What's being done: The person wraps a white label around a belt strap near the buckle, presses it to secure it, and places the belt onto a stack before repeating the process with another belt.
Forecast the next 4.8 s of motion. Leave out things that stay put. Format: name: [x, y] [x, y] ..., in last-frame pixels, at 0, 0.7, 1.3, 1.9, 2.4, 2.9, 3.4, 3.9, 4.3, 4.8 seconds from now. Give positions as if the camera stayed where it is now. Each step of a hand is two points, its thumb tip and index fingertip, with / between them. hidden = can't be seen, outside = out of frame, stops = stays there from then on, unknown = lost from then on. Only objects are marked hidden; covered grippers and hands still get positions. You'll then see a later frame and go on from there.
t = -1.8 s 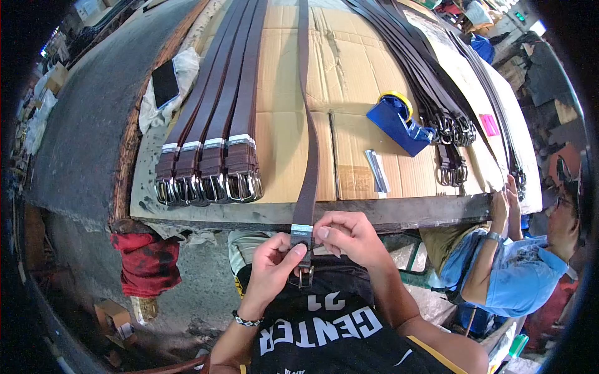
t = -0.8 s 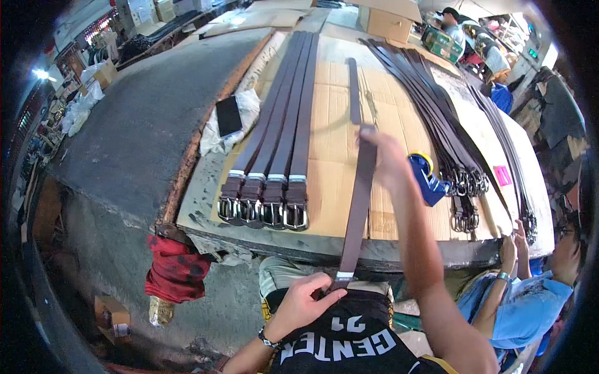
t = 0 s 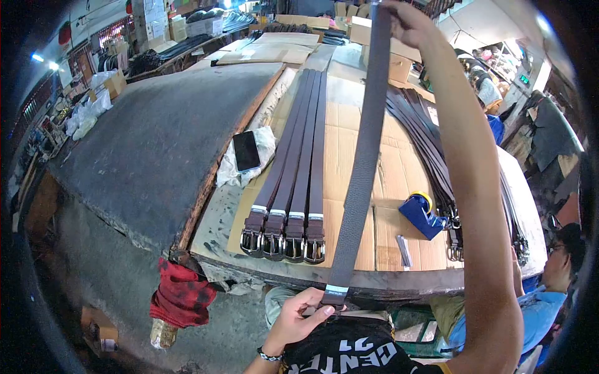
brown leather belt: [368, 150] [304, 206] [305, 194] [305, 167] [303, 173] [302, 178] stops
left hand: [331, 309]/[333, 299] [290, 350]/[294, 346] [302, 288]/[309, 285] [307, 219]/[310, 225] [268, 215]/[271, 208] [297, 340]/[278, 330] outside [428, 345]/[447, 333] [496, 325]/[492, 327] [495, 332]/[493, 336]
right hand: [378, 4]/[376, 5] [306, 138]/[306, 140] [305, 141]/[311, 139] [319, 233]/[322, 218] [299, 237]/[304, 223] [298, 245]/[303, 224] [300, 246]/[307, 224] [450, 207]/[451, 204] [464, 202]/[467, 199] [463, 198]/[469, 194]

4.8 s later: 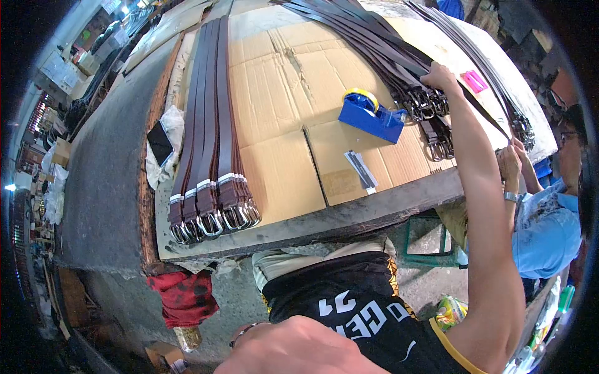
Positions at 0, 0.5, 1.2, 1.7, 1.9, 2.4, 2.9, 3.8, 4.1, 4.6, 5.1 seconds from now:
brown leather belt: hidden [339, 24] [304, 127] [291, 125] [292, 125] [293, 135] [293, 142] [291, 148] [292, 152] stops
white label strip: hidden hidden hidden hidden hidden hidden hidden [352, 170] [291, 225] [289, 232] [292, 233]
right hand: [425, 79]/[433, 73] [361, 27]/[355, 26] [332, 223]/[335, 198] [298, 204]/[302, 180] [301, 201]/[306, 177] [309, 226]/[305, 199] [369, 180]/[376, 175] [360, 184]/[358, 182] [307, 226]/[305, 220] [304, 232]/[305, 228] [314, 225]/[317, 221]

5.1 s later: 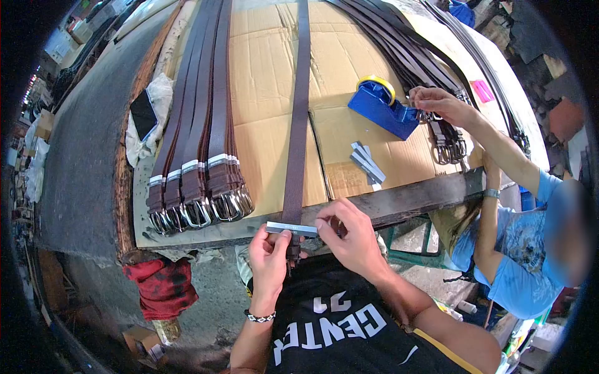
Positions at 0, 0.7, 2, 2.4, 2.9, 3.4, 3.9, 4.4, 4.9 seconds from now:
white label strip: [292, 229] [288, 229] [279, 228] [279, 228] [284, 228] [286, 229] [298, 235] stops
left hand: [287, 230]/[288, 229] [290, 234]/[291, 228] [276, 234]/[281, 236] [273, 235]/[264, 228] [278, 234]/[274, 230] [278, 229]/[284, 227] [292, 234]/[309, 239] [293, 235]/[293, 238] [285, 236]/[290, 238]
right hand: [320, 223]/[324, 219] [306, 231]/[312, 228] [295, 229]/[295, 231] [295, 228]/[297, 231] [295, 230]/[295, 231] [298, 230]/[297, 232] [305, 231]/[307, 235] [300, 234]/[306, 236] [301, 235]/[309, 239]

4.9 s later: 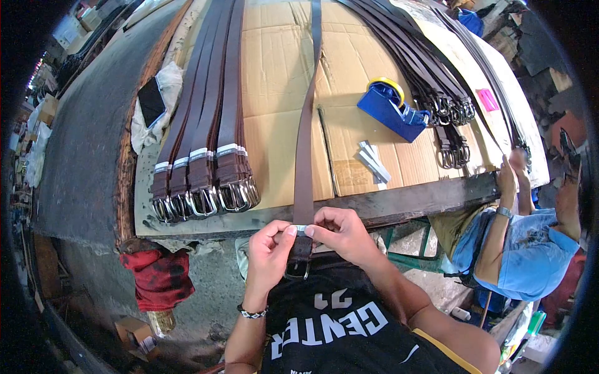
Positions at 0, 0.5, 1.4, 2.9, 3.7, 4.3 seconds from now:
brown leather belt: [304, 145] [305, 146] [301, 145] [307, 127] [312, 124] [312, 122]
left hand: [292, 229]/[296, 232] [296, 231]/[297, 235] [286, 235]/[289, 235] [288, 237]/[293, 242] [293, 238]/[295, 247] [297, 237]/[300, 244]
right hand: [308, 229]/[315, 234] [308, 231]/[315, 236] [300, 231]/[315, 232] [434, 124]/[433, 119] [428, 111]/[423, 115] [434, 124]/[425, 122]

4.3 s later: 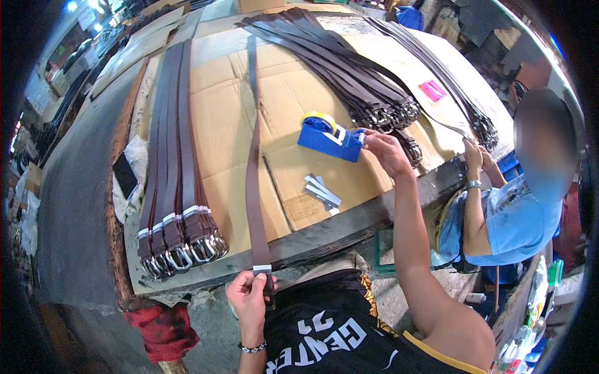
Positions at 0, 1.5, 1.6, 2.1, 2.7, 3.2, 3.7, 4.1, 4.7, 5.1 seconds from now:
brown leather belt: [252, 173] [238, 190] [237, 190] [238, 192] [238, 192] [238, 192] [239, 192] [238, 193] [243, 195] [246, 193]
right hand: [370, 138]/[362, 138] [267, 269]/[252, 241] [264, 269]/[252, 241] [267, 268]/[255, 245] [266, 267]/[255, 246] [266, 267]/[252, 245] [266, 267]/[255, 245] [263, 267]/[256, 240] [269, 268]/[258, 232] [268, 267]/[258, 228]

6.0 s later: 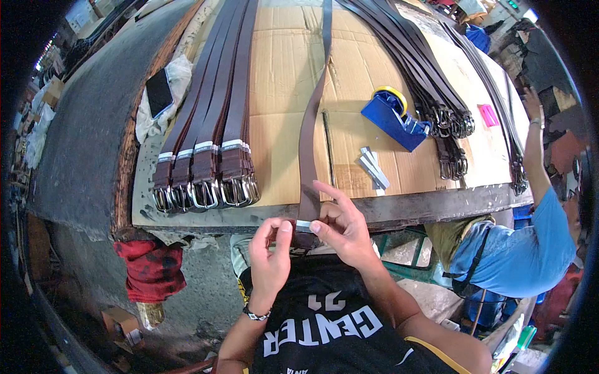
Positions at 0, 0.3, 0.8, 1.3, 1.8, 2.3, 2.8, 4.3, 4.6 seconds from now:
brown leather belt: [306, 140] [309, 139] [311, 139] [309, 138] [307, 132] [308, 124] [302, 120] outside [186, 15]
white label strip: [303, 225] [309, 226] [307, 226] [306, 226] [304, 226] [305, 228] [314, 222] [262, 229] [240, 246]
left hand: [287, 224]/[289, 229] [300, 225]/[300, 226] [303, 224]/[304, 229] [302, 224]/[300, 229] [304, 228]/[300, 231] [296, 226]/[297, 231] [292, 235]/[307, 238] [256, 277]/[258, 254] [238, 285]/[240, 264]
right hand: [311, 226]/[318, 185] [320, 222]/[323, 188] [309, 227]/[312, 229] [310, 223]/[310, 226] [312, 227]/[319, 233] [310, 227]/[316, 236] [323, 220]/[321, 229] unknown

